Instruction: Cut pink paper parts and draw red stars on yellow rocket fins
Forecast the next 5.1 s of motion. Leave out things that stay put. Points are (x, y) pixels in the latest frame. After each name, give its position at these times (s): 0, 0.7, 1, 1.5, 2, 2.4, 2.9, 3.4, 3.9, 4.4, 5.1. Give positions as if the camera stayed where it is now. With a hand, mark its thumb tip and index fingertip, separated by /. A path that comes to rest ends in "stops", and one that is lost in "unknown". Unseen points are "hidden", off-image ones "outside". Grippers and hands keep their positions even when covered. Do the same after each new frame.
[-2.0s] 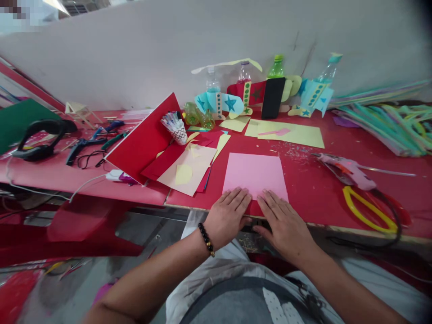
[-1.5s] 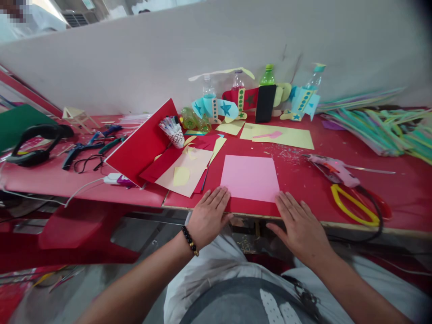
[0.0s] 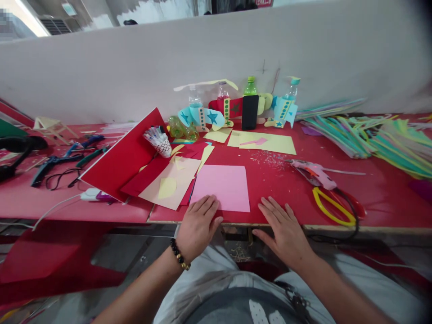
pink paper sheet: (221, 187) (227, 192) (221, 188) (218, 186) (221, 187) (219, 188) (226, 191) (232, 191) stops
scissors with yellow and red handles: (331, 198) (331, 198) (331, 198) (328, 196) (327, 195) (322, 195) (336, 241) (318, 295) (309, 283) (300, 272) (292, 261)
left hand: (220, 217)/(220, 202) (231, 213)/(232, 213) (229, 200)/(229, 201) (237, 199)/(241, 193) (228, 211)/(234, 205) (222, 218)/(232, 207) (242, 218)/(248, 205) (249, 211)/(255, 200) (249, 211)/(258, 200) (255, 221)/(264, 210) (255, 222)/(262, 211)
right hand: (256, 228)/(258, 206) (261, 227)/(257, 211) (281, 219)/(278, 202) (343, 208)/(340, 199) (339, 195)/(341, 191) (336, 211)/(332, 197) (335, 256)/(320, 249) (336, 302)/(306, 318) (327, 277)/(298, 314) (322, 262)/(292, 299) (318, 257)/(286, 282)

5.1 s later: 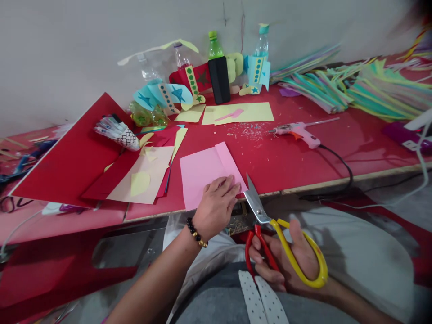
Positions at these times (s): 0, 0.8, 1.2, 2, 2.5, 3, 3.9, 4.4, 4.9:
pink paper sheet: (210, 174) (211, 176) (212, 175) (213, 179) (214, 181) (215, 187) (217, 195) (214, 195) (211, 197)
scissors with yellow and red handles: (269, 229) (267, 223) (264, 221) (264, 219) (263, 222) (267, 225) (283, 214) (286, 185) (268, 162)
left hand: (235, 199)/(241, 186) (236, 197)/(242, 184) (236, 192)/(237, 174) (235, 199)/(239, 180) (237, 188)/(236, 169) (238, 197)/(240, 176) (243, 223)/(244, 187) (230, 209)/(241, 188) (227, 205)/(236, 193)
right hand: (294, 218)/(264, 249) (291, 216)/(261, 247) (288, 213)/(257, 240) (285, 209)/(255, 235) (284, 213)/(253, 240) (288, 216)/(258, 243) (303, 208)/(271, 229) (281, 198)/(288, 188) (266, 169)/(269, 154)

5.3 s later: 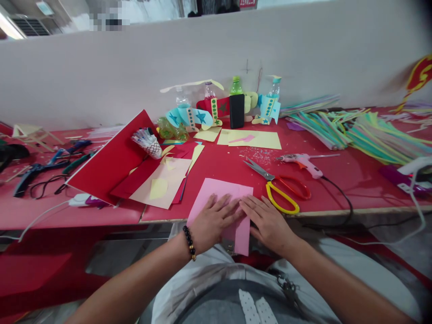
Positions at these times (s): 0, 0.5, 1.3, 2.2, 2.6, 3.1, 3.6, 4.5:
pink paper sheet: (221, 211) (223, 213) (165, 178) stops
pink paper strip: hidden (263, 228) (248, 196) (227, 156) (226, 157) (229, 157) (231, 164) (228, 166)
left hand: (223, 237)/(244, 210) (201, 227)/(217, 217) (135, 193)/(146, 185) (227, 147)/(228, 156) (228, 150)/(225, 156) (226, 152)/(223, 153) (223, 155)/(224, 153) (228, 153)/(223, 152)
right hand: (250, 223)/(239, 205) (261, 213)/(250, 204) (257, 185)/(255, 187) (225, 158)/(223, 160) (226, 156)/(228, 157) (228, 154)/(228, 151) stops

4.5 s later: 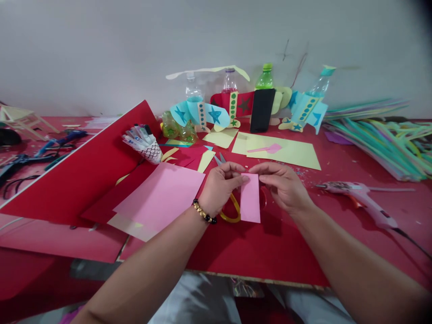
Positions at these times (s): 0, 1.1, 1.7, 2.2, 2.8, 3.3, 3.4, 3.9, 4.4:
pink paper strip: (250, 196) (254, 199) (254, 199) (251, 196) (252, 199) (249, 191) (247, 186) (247, 174) (247, 172)
left hand: (253, 177)/(245, 172) (254, 179)/(246, 176) (255, 180)/(247, 180) (250, 177)/(243, 180) (251, 177)/(246, 180) (245, 172)/(241, 177) (242, 169)/(238, 174) (240, 164)/(233, 168) (239, 163)/(233, 167)
right hand: (257, 178)/(252, 172) (249, 175)/(255, 184) (249, 174)/(255, 185) (245, 183)/(256, 187) (245, 182)/(258, 191) (242, 190)/(255, 191) (242, 192)/(253, 192) (252, 177)/(254, 177) (253, 172)/(258, 179)

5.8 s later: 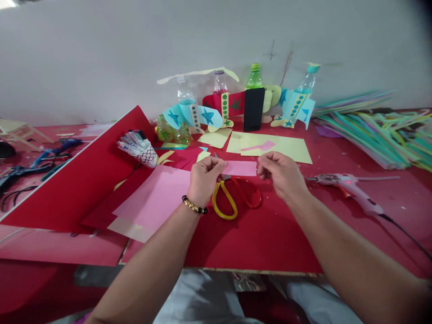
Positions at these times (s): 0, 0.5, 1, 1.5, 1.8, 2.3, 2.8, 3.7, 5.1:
pink paper strip: (240, 168) (242, 167) (242, 168) (242, 168) (242, 169) (247, 176) (241, 175) (243, 178) (248, 184)
left hand: (229, 162)/(225, 167) (234, 166)/(227, 166) (225, 170)/(224, 166) (234, 168)/(224, 167) (235, 170)/(228, 169) (239, 173)/(231, 172) (245, 180)/(240, 171) (245, 172)/(240, 176) (245, 174)/(237, 178)
right hand: (258, 157)/(259, 165) (253, 168)/(252, 163) (257, 169)/(258, 166) (259, 171)/(257, 169) (260, 172)/(256, 172) (255, 172)/(251, 173) (243, 175)/(243, 183) (241, 176)/(242, 185) (240, 178)/(245, 193)

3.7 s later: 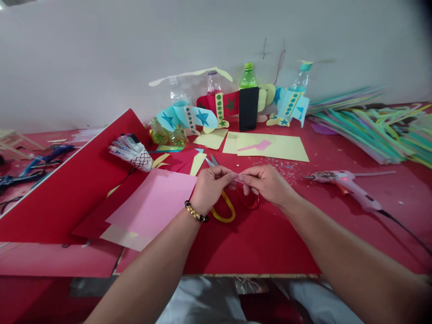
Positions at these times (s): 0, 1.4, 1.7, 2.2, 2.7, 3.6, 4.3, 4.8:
pink paper strip: (240, 179) (244, 185) (244, 185) (243, 186) (235, 181) (236, 187) (230, 160) (212, 151)
left hand: (241, 173)/(236, 178) (241, 176)/(233, 180) (241, 177)/(234, 180) (234, 177)/(229, 180) (230, 174)/(225, 177) (238, 183)/(232, 189) (230, 171)/(224, 176) (221, 163)/(217, 166)
right hand: (238, 177)/(239, 187) (236, 179)/(242, 195) (235, 181)/(243, 195) (236, 182)/(239, 192) (238, 182)/(243, 191) (245, 182)/(248, 189) (254, 159)/(256, 168) (244, 198)/(242, 183)

